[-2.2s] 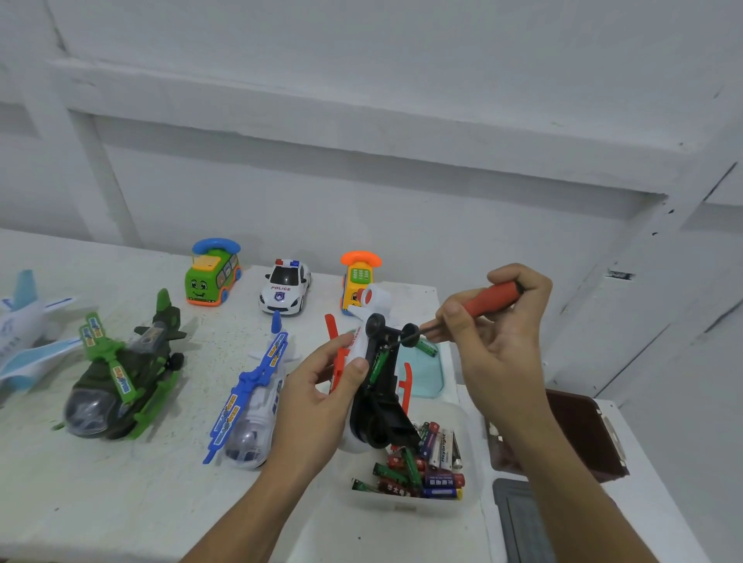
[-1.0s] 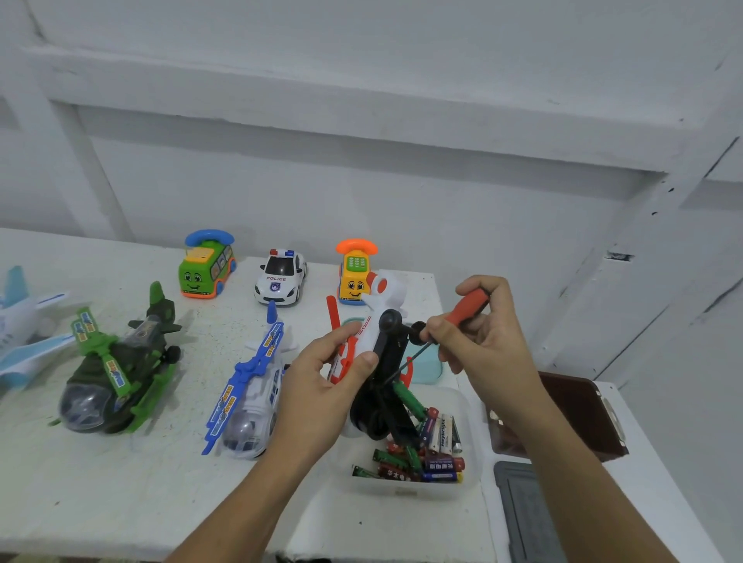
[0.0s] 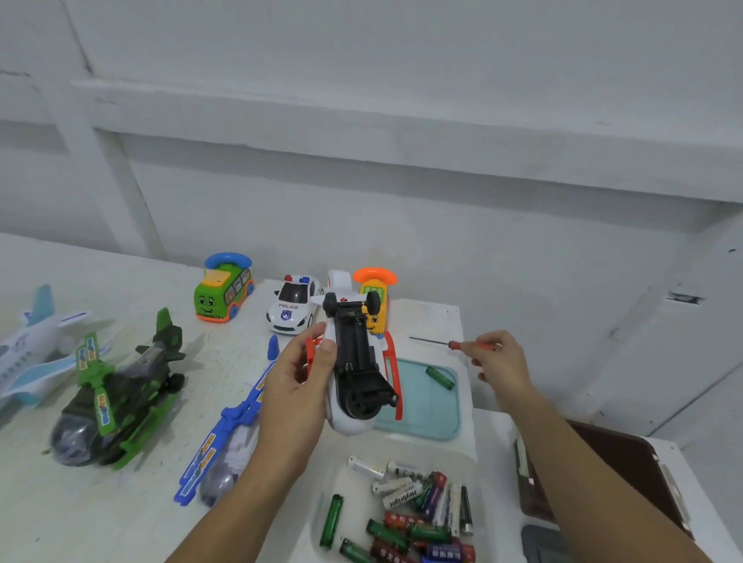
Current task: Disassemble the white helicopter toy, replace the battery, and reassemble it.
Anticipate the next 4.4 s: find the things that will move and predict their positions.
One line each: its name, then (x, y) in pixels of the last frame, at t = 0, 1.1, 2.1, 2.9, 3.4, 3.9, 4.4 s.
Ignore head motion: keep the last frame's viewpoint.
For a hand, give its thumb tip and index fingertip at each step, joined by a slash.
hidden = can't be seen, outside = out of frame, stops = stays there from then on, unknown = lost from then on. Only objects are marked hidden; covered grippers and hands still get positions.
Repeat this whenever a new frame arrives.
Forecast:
white and red toy helicopter: (353, 366) (356, 319) (369, 329) (373, 329) (386, 333) (373, 321) (329, 303)
red-handled screwdriver: (459, 345) (439, 347) hidden (437, 348) stops
green battery: (440, 377) (440, 377) hidden (372, 312) (386, 323) (368, 301) (320, 284)
left hand: (331, 339)/(332, 322) (335, 292)/(331, 278) (342, 302)/(341, 283) (342, 305)/(344, 285) (361, 308)/(359, 289) (340, 296)/(340, 277) (296, 275)/(302, 263)
right hand: (462, 345)/(479, 342) (446, 341)/(440, 334) (368, 297)/(375, 293) (366, 293)/(389, 237) (380, 307)/(387, 277) (371, 274)/(376, 271) (362, 378)/(387, 375)

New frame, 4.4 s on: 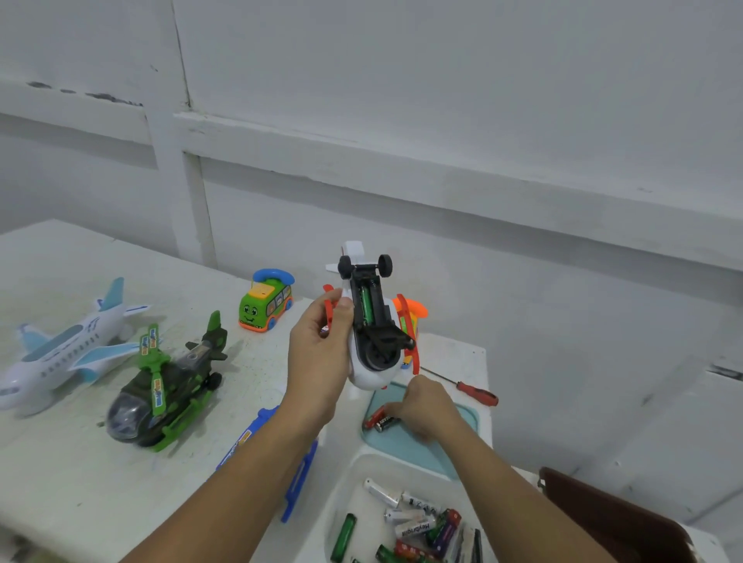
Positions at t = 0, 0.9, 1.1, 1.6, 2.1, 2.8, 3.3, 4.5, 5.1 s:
white and red toy helicopter: (370, 324) (363, 311) (365, 310) (361, 309) (362, 309) (368, 308) (359, 302) (360, 313) (374, 323)
green battery: (367, 305) (359, 292) (362, 291) hidden hidden hidden hidden hidden hidden
black battery: (387, 423) (432, 344) (438, 258) (347, 254) (344, 278) (345, 275) (341, 270) (340, 287) (356, 294)
red battery: (375, 418) (375, 418) (375, 418) (375, 418) (375, 418) (375, 418) (375, 418) (432, 275) (382, 302)
left hand: (345, 295)/(352, 286) (345, 281)/(347, 269) (347, 281)/(347, 269) (346, 279)/(349, 264) (346, 278)/(348, 261) (348, 277)/(351, 263) (344, 274)/(348, 266) (338, 285)/(351, 290) (351, 292)/(363, 294)
right hand: (385, 404)/(410, 404) (448, 341)/(444, 336) (456, 269)/(458, 249) (377, 275)/(363, 259) (382, 287)/(365, 275) (370, 285)/(372, 275) (376, 266)/(377, 263) (431, 277)/(438, 267) (379, 305)/(387, 302)

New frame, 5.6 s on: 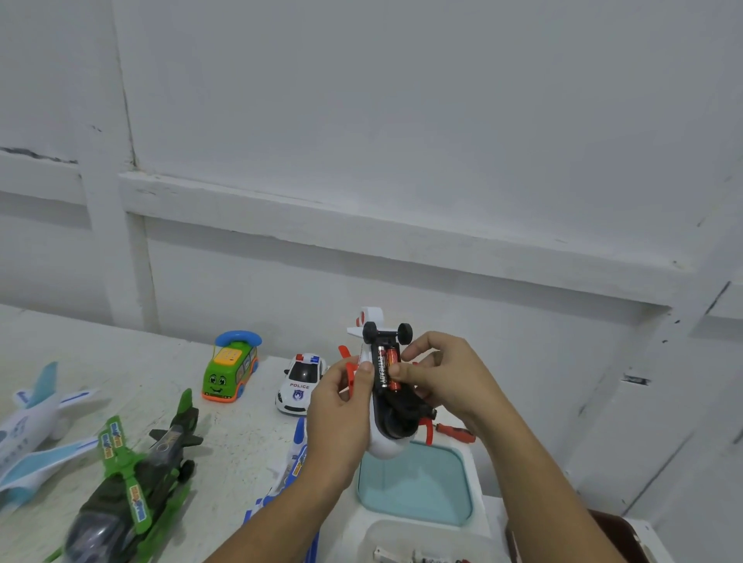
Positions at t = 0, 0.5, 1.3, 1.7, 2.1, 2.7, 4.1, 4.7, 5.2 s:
white and red toy helicopter: (389, 389) (392, 391) (401, 393) (412, 393) (433, 388) (422, 396) (439, 427) (440, 423) (445, 423)
red-handled screwdriver: (442, 428) (442, 428) (442, 428) (442, 428) (442, 428) (442, 428) (489, 330) (484, 332) (494, 333)
left hand: (363, 360)/(370, 359) (366, 359)/(375, 365) (376, 363)/(382, 361) (388, 365)/(401, 368) (430, 376)/(421, 363) (418, 383)/(407, 373) (435, 409)/(420, 399) (436, 405)/(422, 396) (442, 408)/(427, 398)
right hand: (390, 368)/(402, 362) (407, 389)/(416, 359) (398, 359)/(401, 346) (406, 361)/(411, 343) (435, 355)/(441, 318) (437, 374)/(439, 369) (498, 320)/(512, 287) (489, 325)/(504, 295) (484, 332)/(532, 314)

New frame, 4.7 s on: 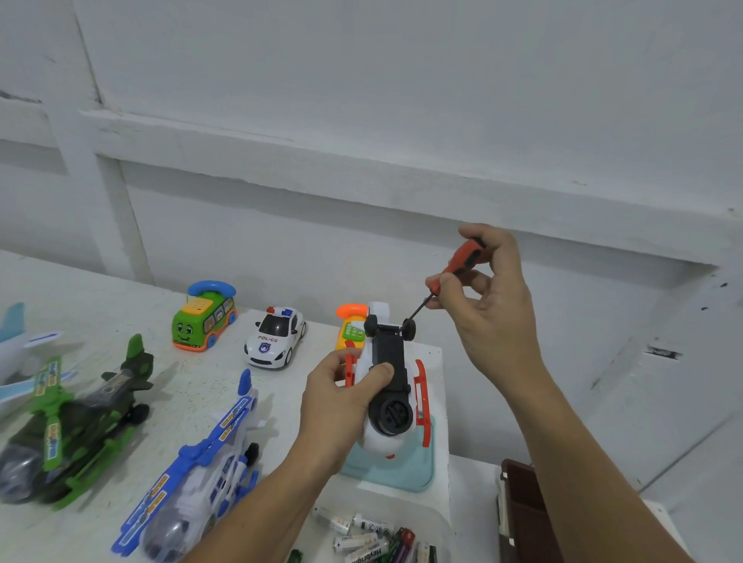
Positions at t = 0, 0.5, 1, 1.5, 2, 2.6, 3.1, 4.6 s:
white and red toy helicopter: (388, 384) (393, 384) (395, 383) (396, 377) (395, 376) (390, 366) (389, 367) (359, 359)
red-handled screwdriver: (441, 281) (442, 280) (437, 286) (438, 281) (427, 276) (436, 278) (426, 273) (453, 321)
left hand: (385, 364)/(372, 353) (391, 367)/(376, 356) (398, 365)/(378, 351) (400, 360)/(380, 343) (393, 361)/(381, 344) (386, 353)/(370, 333) (388, 352)/(375, 336) (355, 343)/(338, 329)
right hand: (441, 272)/(458, 232) (428, 278)/(468, 250) (438, 261)/(461, 247) (430, 254)/(468, 240) (448, 245)/(436, 236) (432, 244)/(457, 243) (414, 256)/(449, 243) (461, 318)/(473, 314)

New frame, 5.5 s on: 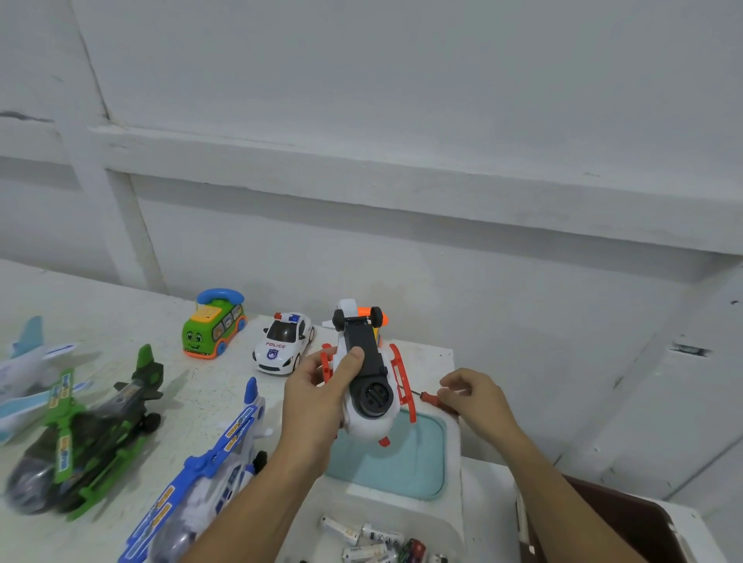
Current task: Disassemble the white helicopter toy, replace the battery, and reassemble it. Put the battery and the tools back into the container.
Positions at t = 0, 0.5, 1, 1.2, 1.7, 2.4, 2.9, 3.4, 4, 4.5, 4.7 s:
white and red toy helicopter: (366, 371) (372, 361) (352, 302) (322, 279) (190, 223) (134, 282) (130, 304) (123, 303) (129, 304) stops
left hand: (356, 349)/(348, 348) (328, 321)/(362, 348) (298, 295)/(324, 279) (286, 294)/(278, 265) (152, 222)/(159, 199) (105, 279)/(124, 259) (103, 308)/(122, 286) (91, 304)/(106, 276) (97, 289)/(112, 250) (320, 346)/(327, 320) (372, 394)/(375, 365)
right hand: (435, 389)/(440, 386) (365, 345)/(369, 315) (360, 316)/(389, 274) (335, 294)/(354, 253) (193, 237)/(200, 210) (135, 268)/(137, 269) (127, 293)/(133, 298) (121, 291)/(145, 294) (149, 277)/(157, 273) (375, 347)/(374, 343) (429, 392)/(428, 380)

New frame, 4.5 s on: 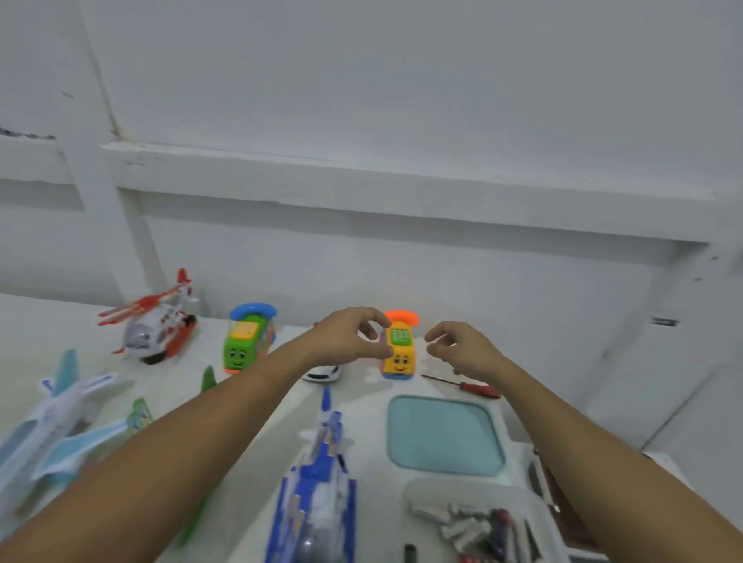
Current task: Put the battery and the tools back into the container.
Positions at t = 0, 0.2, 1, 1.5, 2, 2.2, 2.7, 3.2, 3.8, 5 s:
red-handled screwdriver: (466, 387) (469, 387) (510, 446) (491, 554) (493, 551) (493, 551) (493, 551) (493, 551) hidden hidden
teal container lid: (443, 435) (443, 435) (443, 435) (443, 435) (450, 436) (451, 439) (456, 413) (486, 463) (474, 531) (474, 539)
left hand: (393, 349)/(391, 325) (445, 388)/(437, 362) (414, 485)/(428, 472) (397, 443)/(378, 426) (408, 451)/(393, 429) (403, 451)/(400, 441) (420, 407)/(408, 403) (421, 470)/(429, 460) outside/(415, 537) (405, 549)/(421, 505)
right hand: (429, 346)/(427, 342) (475, 381)/(469, 370) (544, 462)/(529, 450) (530, 554)/(507, 540) (542, 513)/(538, 488) (530, 475)/(522, 462) (528, 445)/(522, 416) (581, 488)/(582, 478) outside/(564, 537) outside/(539, 500)

